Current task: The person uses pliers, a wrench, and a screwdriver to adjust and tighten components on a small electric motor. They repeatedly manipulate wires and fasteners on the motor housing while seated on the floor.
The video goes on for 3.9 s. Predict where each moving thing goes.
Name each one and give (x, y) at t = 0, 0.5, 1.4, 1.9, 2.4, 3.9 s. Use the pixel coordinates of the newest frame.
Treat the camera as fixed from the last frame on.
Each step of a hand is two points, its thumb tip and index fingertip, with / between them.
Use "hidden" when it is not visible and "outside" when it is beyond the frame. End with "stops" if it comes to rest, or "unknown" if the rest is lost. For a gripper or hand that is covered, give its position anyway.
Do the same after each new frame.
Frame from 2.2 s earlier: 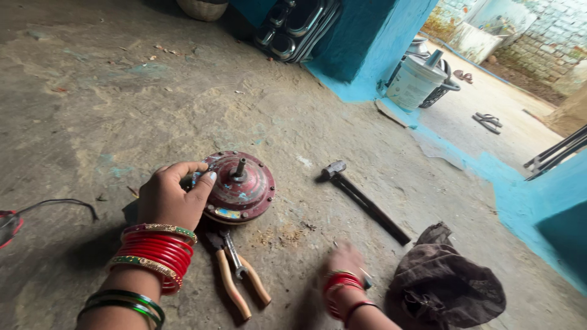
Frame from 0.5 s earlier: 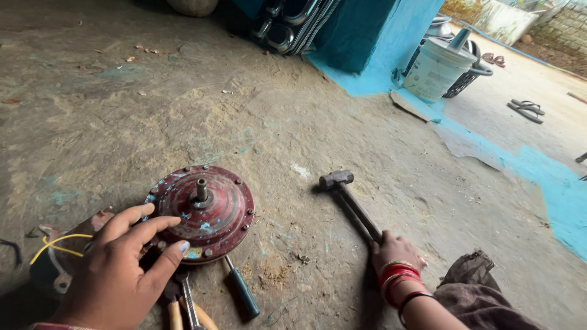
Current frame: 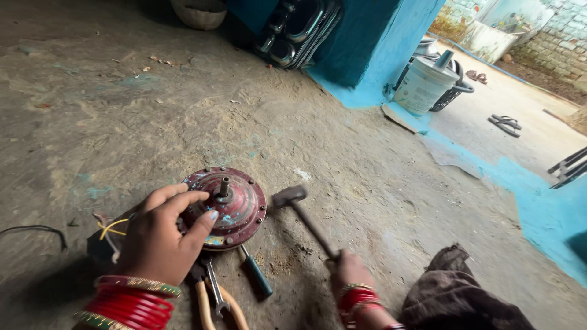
hammer with wooden handle: (312, 229) (306, 242) (326, 247) stops
green-handled screwdriver: (256, 272) (256, 272) hidden hidden hidden (323, 245)
pliers with tan handles: (212, 298) (212, 298) (212, 298) (226, 266) (271, 265) (316, 251)
small steel wrench: (215, 286) (215, 286) (215, 286) (219, 277) (260, 283) (314, 245)
left hand: (211, 214)/(200, 194) (218, 199)/(210, 183) (226, 194)/(218, 179) (224, 196)/(217, 180) (236, 217)/(231, 200) (236, 216)/(230, 198)
right hand: (328, 264)/(338, 263) (341, 289)/(337, 262) (227, 288)/(251, 254) (241, 290)/(250, 254) (272, 289)/(277, 252) (327, 260)/(329, 249)

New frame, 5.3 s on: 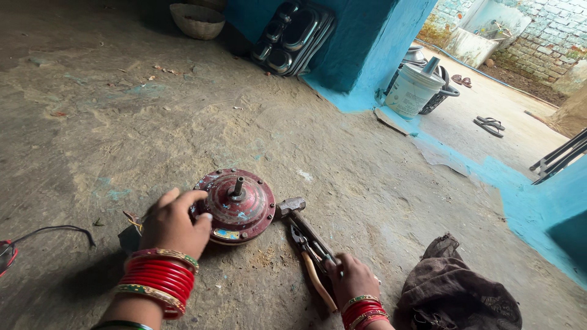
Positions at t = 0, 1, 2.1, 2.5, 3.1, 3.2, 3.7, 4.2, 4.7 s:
green-handled screwdriver: (324, 256) (325, 262) (263, 242) (278, 240) (266, 242) (267, 242) (265, 252) (317, 252) (313, 257)
left hand: (207, 214)/(201, 191) (194, 206)/(181, 186) (182, 195)/(170, 181) (188, 198)/(178, 183) (190, 198)/(182, 183) (190, 198)/(181, 183) (191, 200)/(183, 185) (194, 199)/(187, 184) (197, 200)/(189, 186)
right hand: (330, 265)/(337, 266) (329, 280)/(335, 268) (274, 251)/(272, 236) (282, 251)/(283, 237) (274, 254)/(275, 239) (276, 251)/(276, 237) (270, 264)/(271, 247) (323, 264)/(326, 253) (318, 270)/(315, 268)

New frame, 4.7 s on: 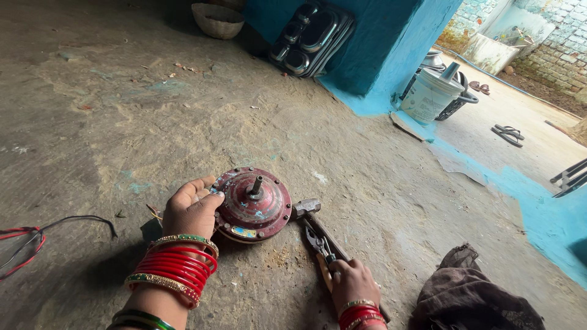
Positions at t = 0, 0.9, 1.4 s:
pliers with tan handles: (322, 260) (313, 245) (310, 242)
left hand: (219, 194)/(212, 179) (201, 190)/(197, 176) (205, 188)/(202, 173)
right hand: (334, 270)/(331, 268) (316, 260)/(325, 251) (321, 236)/(325, 232)

